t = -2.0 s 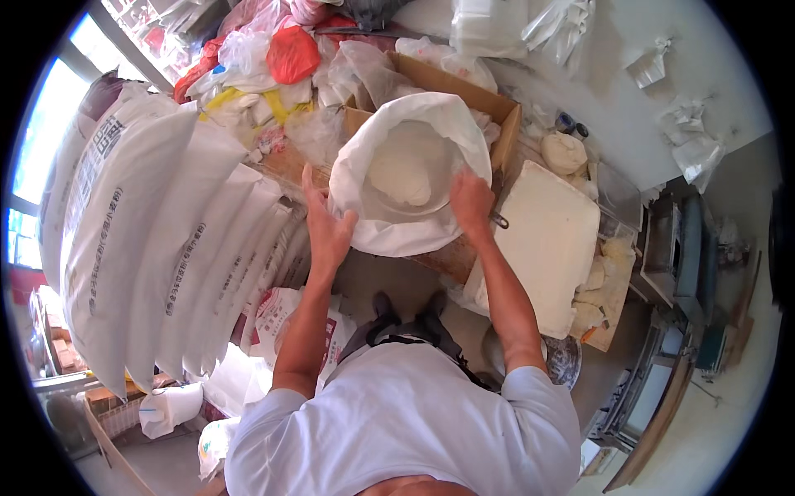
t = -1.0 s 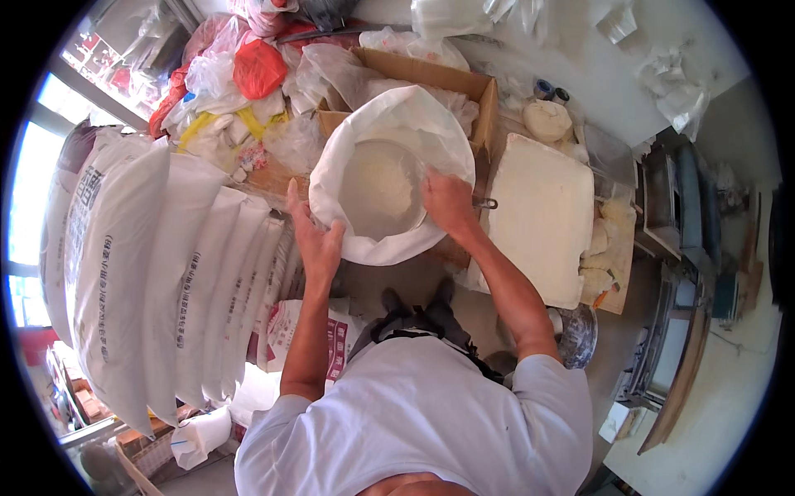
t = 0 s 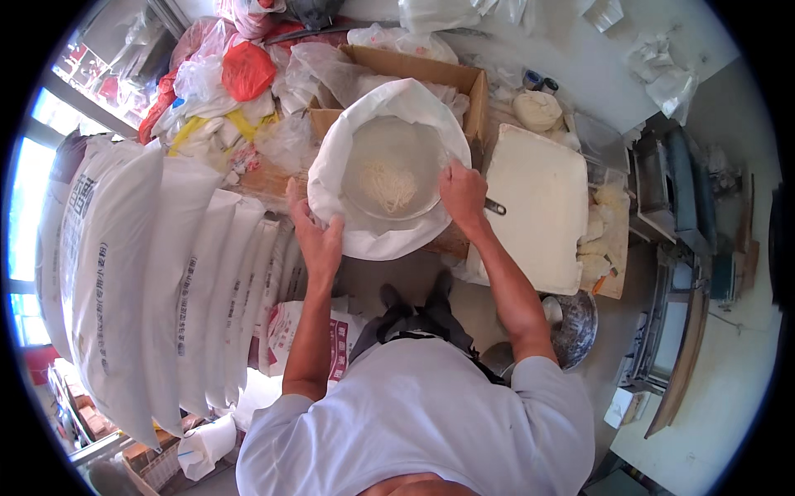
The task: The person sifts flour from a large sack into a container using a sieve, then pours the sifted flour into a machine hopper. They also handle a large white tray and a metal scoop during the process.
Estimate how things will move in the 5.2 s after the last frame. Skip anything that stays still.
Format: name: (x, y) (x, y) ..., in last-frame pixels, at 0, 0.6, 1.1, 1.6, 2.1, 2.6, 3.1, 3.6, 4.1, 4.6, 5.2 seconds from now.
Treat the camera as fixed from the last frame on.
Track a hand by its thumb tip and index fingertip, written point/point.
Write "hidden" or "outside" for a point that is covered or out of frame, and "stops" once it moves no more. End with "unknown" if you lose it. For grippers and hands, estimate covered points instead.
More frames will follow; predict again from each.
round metal mesh sieve with handle: (393, 169) (382, 185) (394, 172) (386, 200) (400, 177) (522, 195) (538, 228) (605, 304) (567, 328) (551, 322) (596, 339)
large white foam tray: (532, 208) (532, 208) (532, 208) (532, 208) (532, 208) (532, 208) (532, 208) (532, 208) (532, 208) (521, 227) (513, 245)
left hand: (337, 216)/(292, 182) (336, 223)/(292, 189) (332, 227)/(285, 200) (334, 228)/(288, 201) (339, 227)/(295, 195) (326, 226)/(285, 204) (386, 294)/(355, 275) (469, 257)/(460, 258) (447, 261)/(443, 255) (460, 233)/(451, 221) (457, 247)/(456, 234)
right hand: (438, 176)/(441, 176) (436, 179)/(440, 175) (443, 179)/(445, 175) (443, 185)/(445, 184) (447, 186)/(447, 182) (566, 218)/(565, 214) (567, 244)/(567, 245) (613, 336)/(612, 337) (564, 348)/(565, 348) (555, 342)/(558, 338) (585, 360)/(582, 363)

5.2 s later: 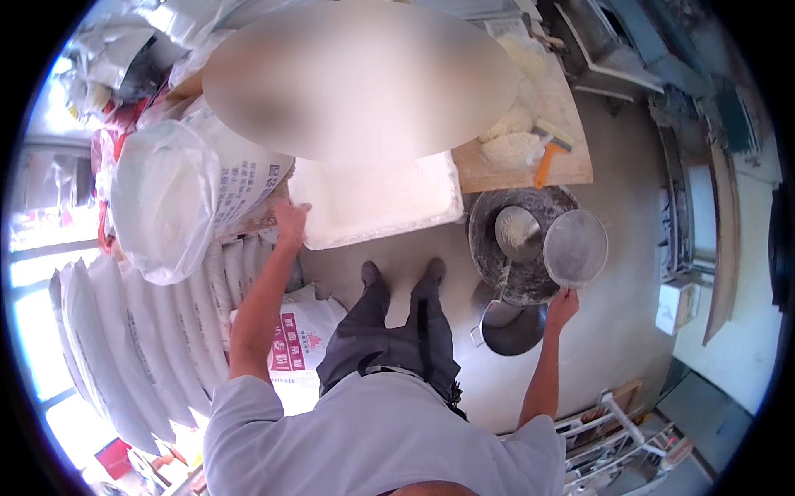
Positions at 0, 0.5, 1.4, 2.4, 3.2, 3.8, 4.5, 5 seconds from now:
round metal mesh sieve with handle: (575, 248) (467, 169) (373, 97) (336, 63) (383, 18) (393, 98) (318, 115) (284, 169)
large white foam tray: (370, 174) (356, 159) (332, 116) (342, 102) (352, 62) (357, 111) (342, 124) (354, 112)
left hand: (310, 207)/(306, 193) (293, 232)/(277, 214) (306, 216)/(289, 206) (323, 196)/(316, 188) (249, 152)/(236, 125) (310, 194)/(312, 186) (328, 212)/(319, 189) (341, 213)/(317, 183)
right hand: (565, 283)/(565, 287) (500, 237)/(502, 241) (427, 136)/(433, 127) (415, 70)/(421, 70) (438, 72)/(452, 73) (440, 120)/(447, 117) (374, 146)/(378, 145) (343, 184)/(344, 171)

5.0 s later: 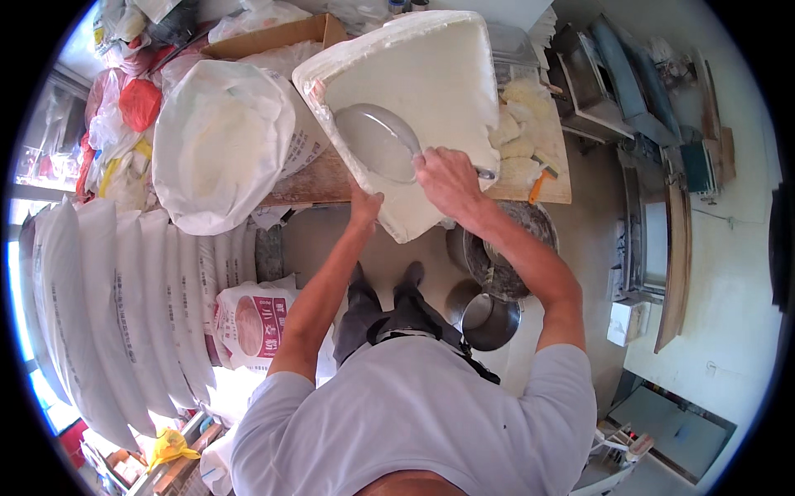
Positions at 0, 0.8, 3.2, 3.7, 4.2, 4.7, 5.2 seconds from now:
round metal mesh sieve with handle: (376, 143) (433, 146) (208, 152) (215, 130) stops
large white foam tray: (407, 114) (403, 109) (100, 121) (117, 151) (132, 144) (132, 131) (144, 139)
left hand: (382, 197)/(360, 167) (359, 154)/(356, 152) (110, 156)/(113, 156) (147, 181)/(143, 187) (165, 183)/(156, 176) (161, 176)/(155, 162) (159, 167)/(157, 156)
right hand: (430, 166)/(430, 157) (467, 174)/(467, 174) (261, 107)/(277, 106) (262, 98)/(274, 92) (224, 22)/(228, 15) (233, 29)/(239, 14) (250, 35)/(256, 15)

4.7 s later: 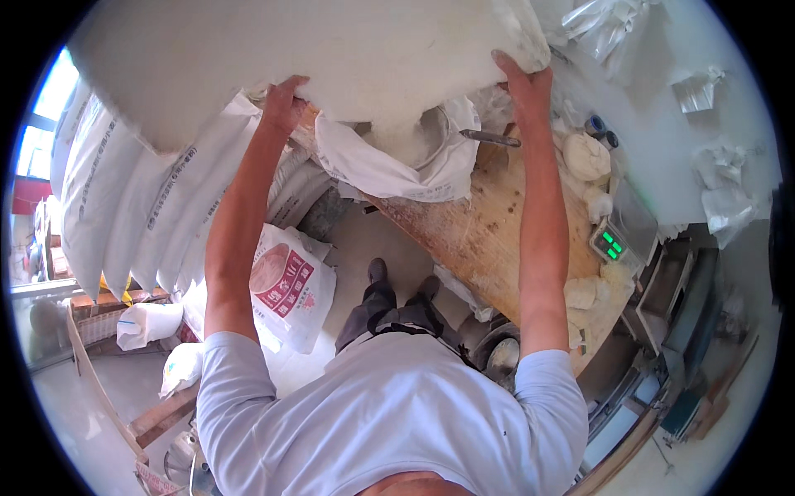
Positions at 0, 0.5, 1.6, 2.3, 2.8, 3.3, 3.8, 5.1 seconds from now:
large white foam tray: (317, 43) (323, 64) (333, 40) (340, 36) (370, 22) (384, 18) (343, 25) (334, 22)
left hand: (305, 102)/(309, 83) (310, 93)/(315, 80) (306, 78)/(306, 72) (305, 67)/(307, 62) (317, 61)/(319, 57) (322, 58)/(323, 54) (306, 72)/(311, 65) (304, 91)/(301, 74)
right hand: (495, 62)/(506, 47) (507, 88)/(523, 72) (442, 150)/(461, 167) (448, 154)/(468, 173) (614, 44)/(612, 29) (550, 1)/outside outside (561, 20)/outside

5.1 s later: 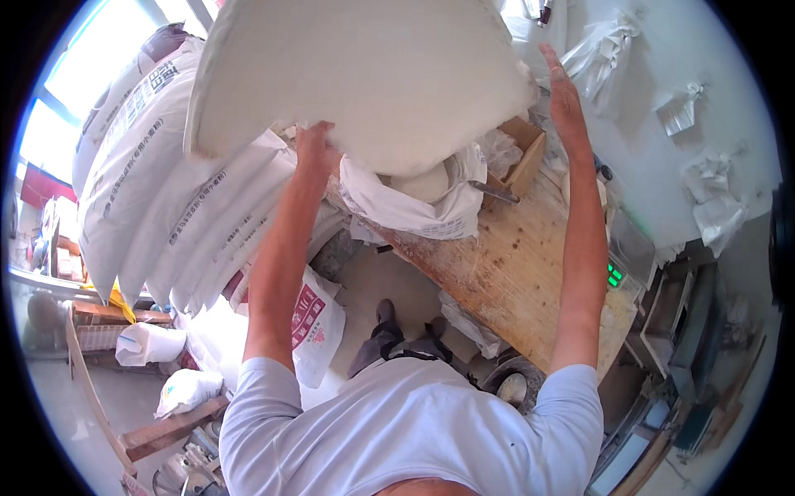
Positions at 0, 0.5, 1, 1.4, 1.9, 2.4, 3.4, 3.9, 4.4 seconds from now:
large white foam tray: (360, 68) (291, 123) (288, 124) (315, 109) (331, 113) (322, 116) (332, 135) (347, 81) (347, 74)
left hand: (332, 130)/(329, 114) (316, 163)/(315, 154) (312, 161)/(311, 154) (318, 145)/(309, 135) (326, 147)/(312, 132) (328, 135)/(315, 113) (315, 136)/(299, 117) (320, 125)/(315, 105) (308, 118)/(299, 107)
right hand: (552, 67)/(541, 44) (480, 12)/(460, 18) (471, 32)/(470, 32) (514, 46)/(502, 50) (533, 79)/(519, 91) (558, 112)/(535, 114) (565, 118)/(548, 115) (571, 63)/(562, 32) (561, 53)/(547, 24)

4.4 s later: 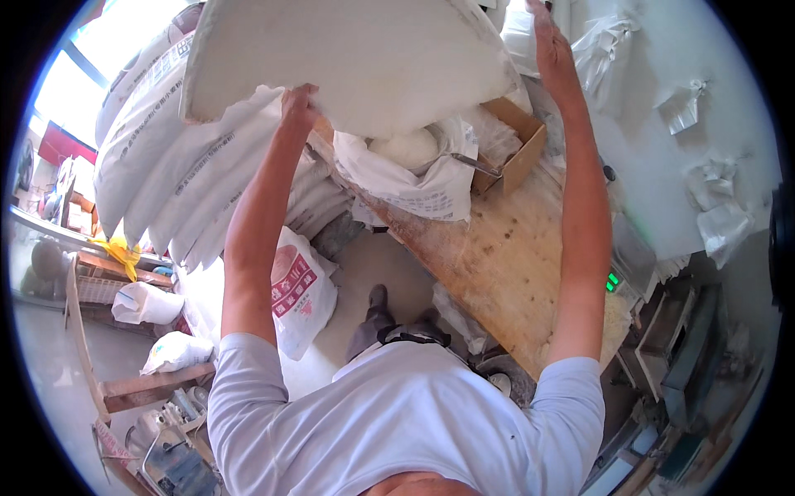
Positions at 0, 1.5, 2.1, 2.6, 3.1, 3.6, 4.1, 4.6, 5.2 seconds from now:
large white foam tray: (354, 56) (317, 75) (295, 79) (292, 78) outside outside (292, 23) stops
left hand: (314, 92)/(307, 83) (307, 108)/(300, 95) (302, 110)/(294, 99) (298, 96)/(290, 87) (358, 28)/(353, 20) (343, 40)/(347, 39) (321, 20)/(301, 20) (377, 111)/(365, 94) (353, 126)/(344, 101)
right hand: (529, 23)/(523, 2) (551, 78)/(534, 77) (558, 71)/(540, 70) (555, 62)/(537, 52) (563, 58)/(570, 35) outside/(474, 0) (452, 90)/(451, 90) (436, 128)/(440, 126) (450, 159)/(458, 165)

